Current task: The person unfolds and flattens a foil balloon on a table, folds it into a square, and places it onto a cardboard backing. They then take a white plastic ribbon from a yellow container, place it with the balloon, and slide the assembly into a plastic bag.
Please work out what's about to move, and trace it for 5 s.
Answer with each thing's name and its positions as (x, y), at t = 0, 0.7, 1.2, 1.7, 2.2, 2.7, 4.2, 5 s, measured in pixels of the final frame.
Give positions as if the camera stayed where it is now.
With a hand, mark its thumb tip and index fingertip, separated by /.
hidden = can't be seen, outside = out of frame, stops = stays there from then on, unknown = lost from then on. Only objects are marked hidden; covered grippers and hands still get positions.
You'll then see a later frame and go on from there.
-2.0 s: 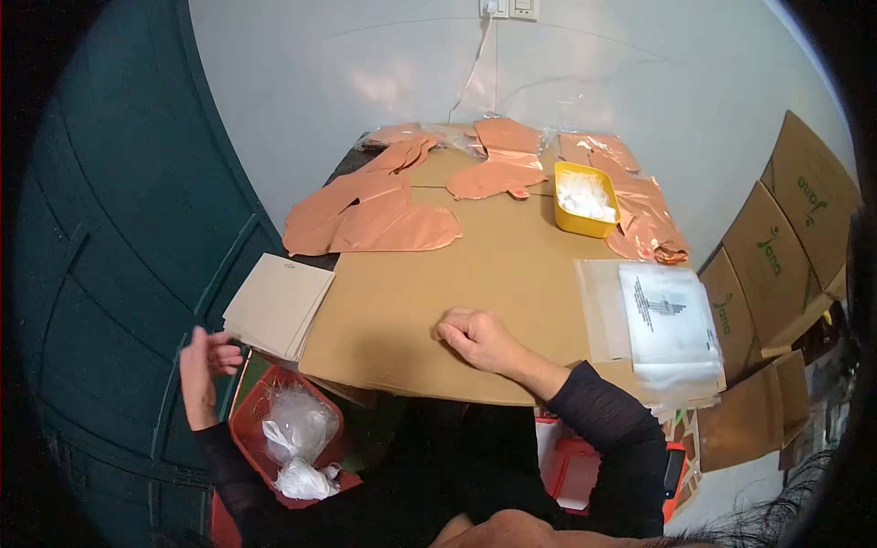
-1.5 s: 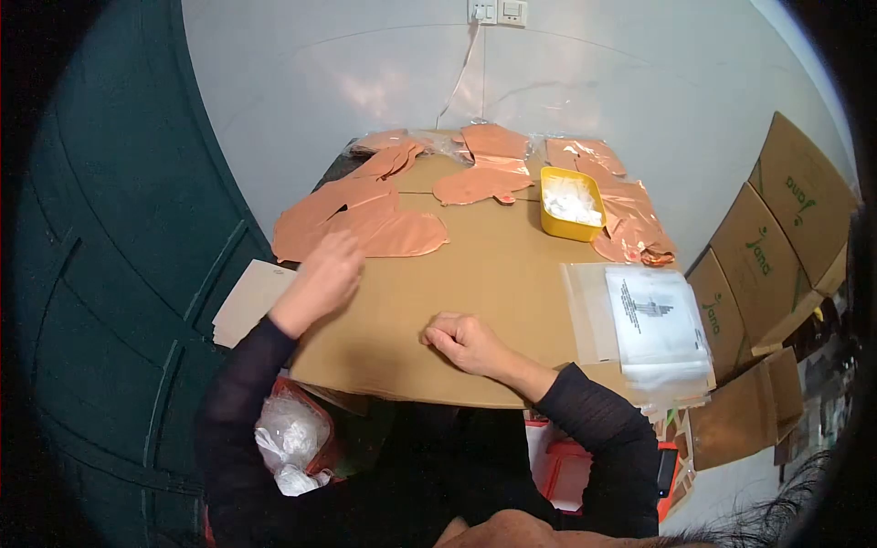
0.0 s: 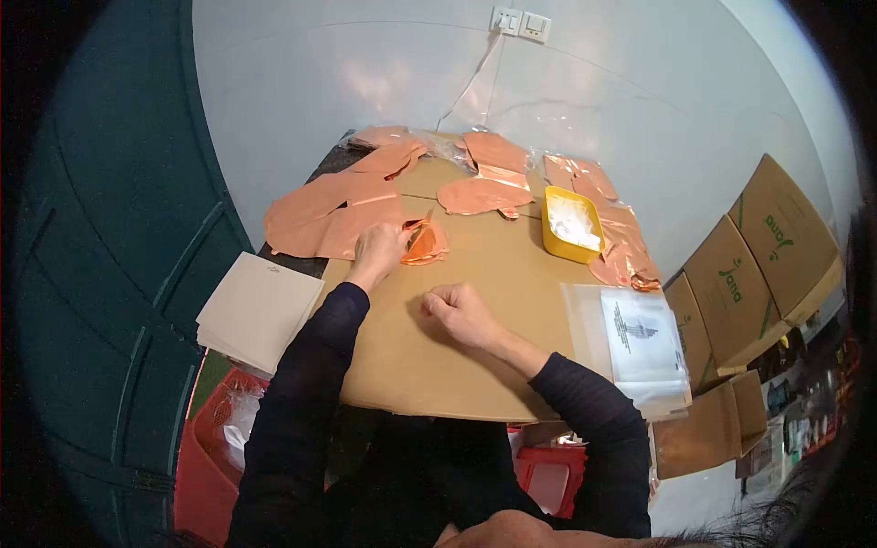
rose-gold letter A foil balloon: (345, 212) (343, 211) (344, 212) (288, 171) (207, 121) (412, 143) (480, 290) (449, 340)
left hand: (410, 235)/(397, 243) (406, 243)/(397, 244) (371, 221)/(376, 226) (228, 116)/(222, 120) outside outside/(493, 1) (321, 251)/(326, 239) (373, 307)/(380, 281)
right hand: (425, 296)/(432, 316) (420, 257)/(413, 231) (421, 269)/(428, 242) (414, 272)/(429, 250) (413, 276)/(430, 247) (464, 222)/(500, 142) (622, 360)/(619, 335) (497, 345)/(499, 306)

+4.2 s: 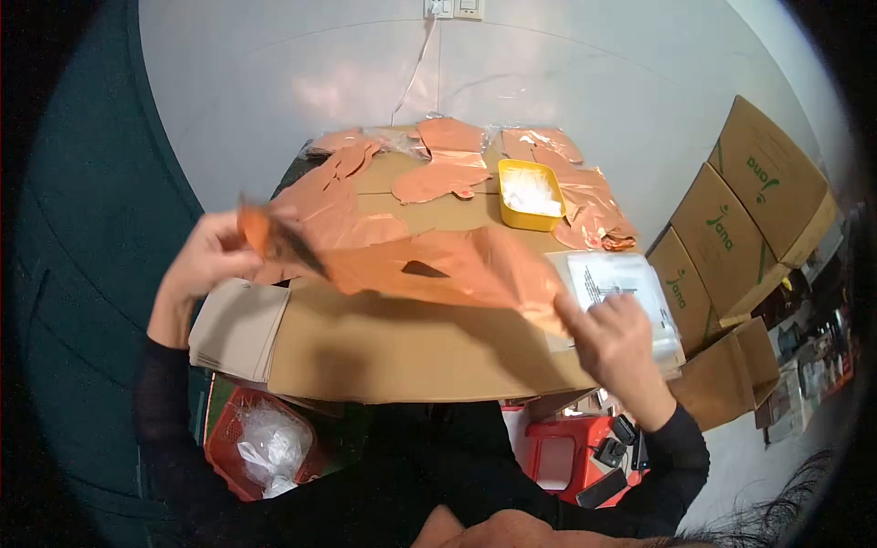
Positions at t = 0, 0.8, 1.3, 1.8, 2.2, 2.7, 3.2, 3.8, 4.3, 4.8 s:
rose-gold letter A foil balloon: (418, 274) (418, 326) (420, 309) stops
left hand: (259, 263)/(261, 251) (321, 305)/(327, 280) (387, 174)/(392, 178) (376, 189)/(381, 184) (383, 195)/(385, 188) (399, 188)/(399, 183) (400, 187)/(402, 184) (399, 190)/(404, 187) (400, 191)/(401, 180) (405, 194)/(409, 189)
right hand: (577, 326)/(565, 301) (457, 326)/(454, 287) (466, 299)/(466, 277) (422, 212)/(420, 205) (413, 200)/(418, 200) (419, 188)/(420, 189) (420, 182)/(428, 192) (428, 182)/(429, 179) (422, 186)/(427, 183) (419, 184)/(427, 190)

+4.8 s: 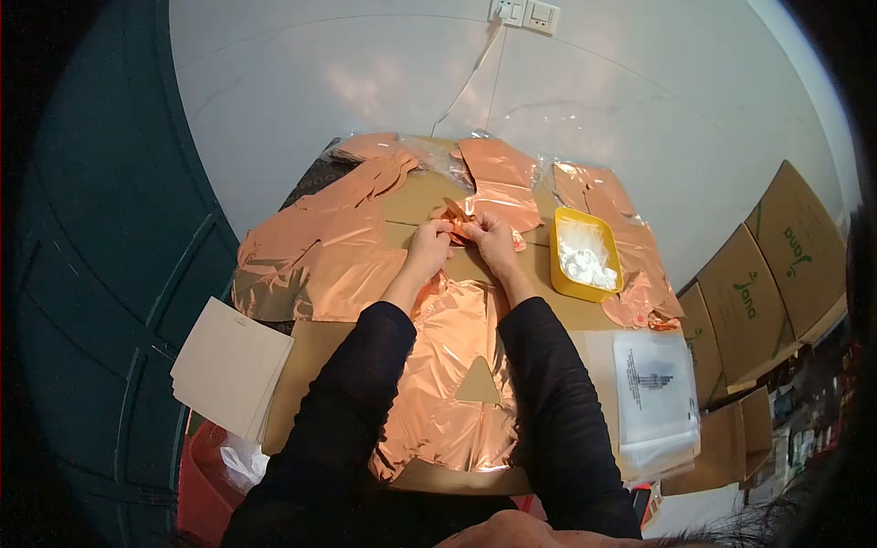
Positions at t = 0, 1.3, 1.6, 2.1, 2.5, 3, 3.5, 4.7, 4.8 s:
rose-gold foil balloon with rounded crossbar: (495, 195) (495, 195) (506, 169) (525, 158) (495, 269) (472, 368) (470, 389) stops
left hand: (445, 233)/(450, 227) (445, 236)/(449, 225) (445, 237)/(450, 226) (444, 234)/(447, 222) (465, 211)/(464, 226) (466, 293)/(473, 282) (450, 349)/(435, 323) (428, 497)/(456, 471) (426, 497)/(457, 472)
right hand: (463, 223)/(471, 232) (476, 223)/(478, 220) (534, 143)/(532, 144) (564, 120)/(561, 116) (538, 294)/(541, 290) (496, 500)/(495, 483) (552, 468)/(565, 438) (540, 463)/(571, 424) (540, 466)/(572, 428)

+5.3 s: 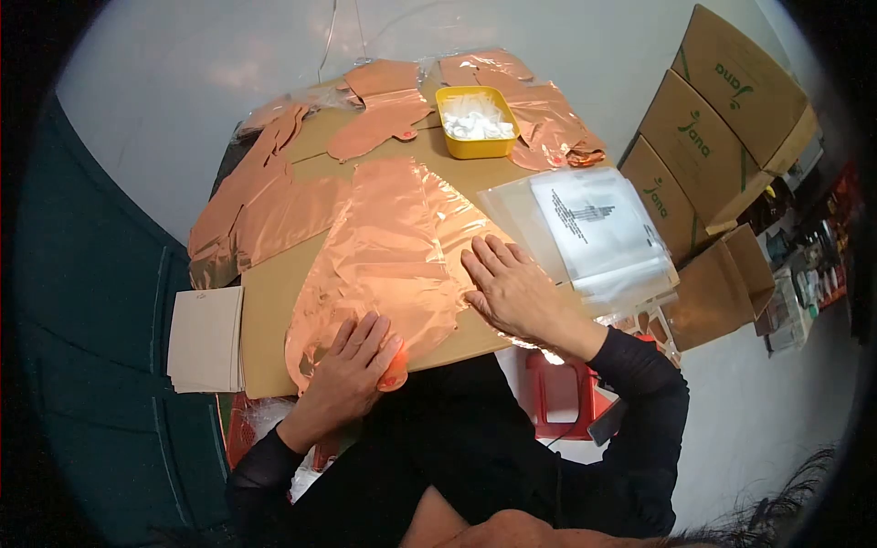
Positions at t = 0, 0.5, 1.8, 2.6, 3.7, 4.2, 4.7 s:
left hand: (382, 382)/(396, 341) (380, 384)/(395, 346) (376, 385)/(396, 349) (385, 267)/(395, 243) (357, 272)/(351, 243) (347, 274)/(345, 245) (400, 238)/(381, 184)
right hand: (470, 296)/(473, 254) (477, 298)/(481, 254) (475, 297)/(481, 254) (504, 262)/(506, 232) (525, 137)/(523, 133) (549, 83)/(553, 86) (577, 32)/(572, 38)

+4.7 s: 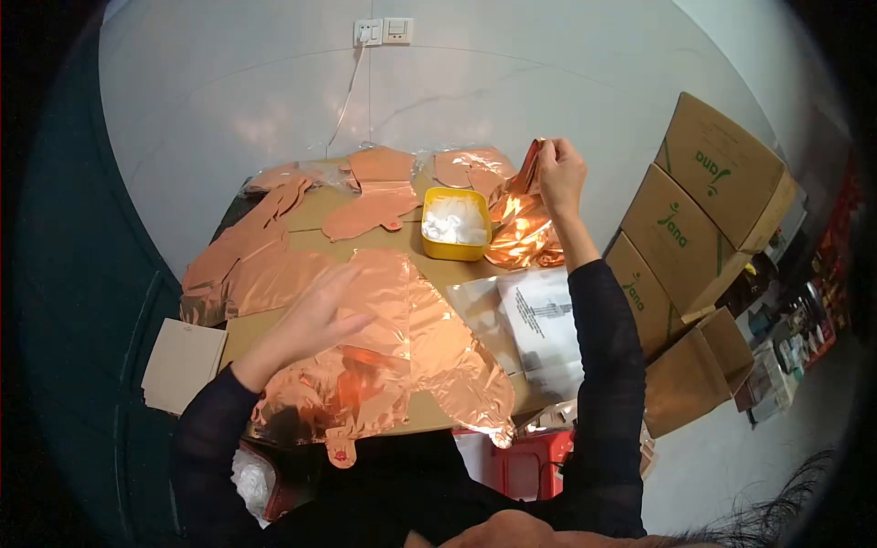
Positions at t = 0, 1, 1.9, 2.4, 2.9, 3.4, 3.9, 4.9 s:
rose-gold foil letter balloon: (525, 212) (506, 206) (364, 357) (351, 320) (352, 336) (359, 337) (357, 348) (349, 358)
left hand: (368, 318)/(358, 270) (487, 227)/(487, 205) (272, 395)/(278, 389) (289, 360)/(289, 376) (285, 380)/(292, 370) (290, 374)/(294, 373) (284, 390)/(293, 398) (284, 400)/(292, 398)
right hand: (546, 141)/(543, 147) (555, 175)/(542, 167) (427, 245)/(431, 238) (406, 200)/(391, 172) (482, 321)/(472, 301) (652, 505)/(646, 507) (630, 500)/(641, 506) (451, 298)/(431, 308)

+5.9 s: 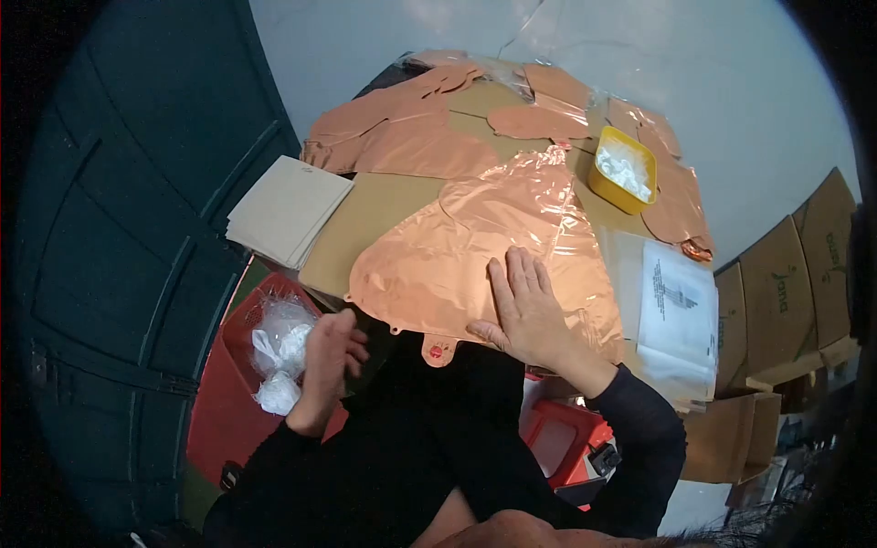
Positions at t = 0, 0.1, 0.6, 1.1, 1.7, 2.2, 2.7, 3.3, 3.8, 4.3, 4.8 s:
rose-gold foil balloon with rounded crossbar: (441, 344) (441, 344) (441, 344) (441, 344) (448, 341) (451, 341) (444, 342) (444, 342) (444, 342) (441, 343) (463, 339)
rose-gold foil letter balloon: (473, 253) (473, 253) (483, 252) (497, 243) (515, 229) (515, 229) (510, 231) (513, 229) (511, 227) (511, 231) (527, 227)
left hand: (347, 309)/(352, 321) (361, 308)/(369, 323) (384, 300)/(383, 311) (392, 299)/(392, 297) (436, 304)/(453, 285) (451, 301)/(466, 285) (443, 319)/(453, 294) (442, 325)/(454, 292) (416, 232)/(410, 224) (423, 218)/(412, 222) (461, 213)/(437, 198)
right hand: (473, 326)/(500, 262) (471, 329)/(499, 263) (470, 333)/(493, 265) (471, 331)/(484, 270) (474, 329)/(485, 267) (474, 329)/(486, 270) (479, 332)/(493, 269) (493, 275)/(517, 228) (482, 290)/(507, 239) unknown

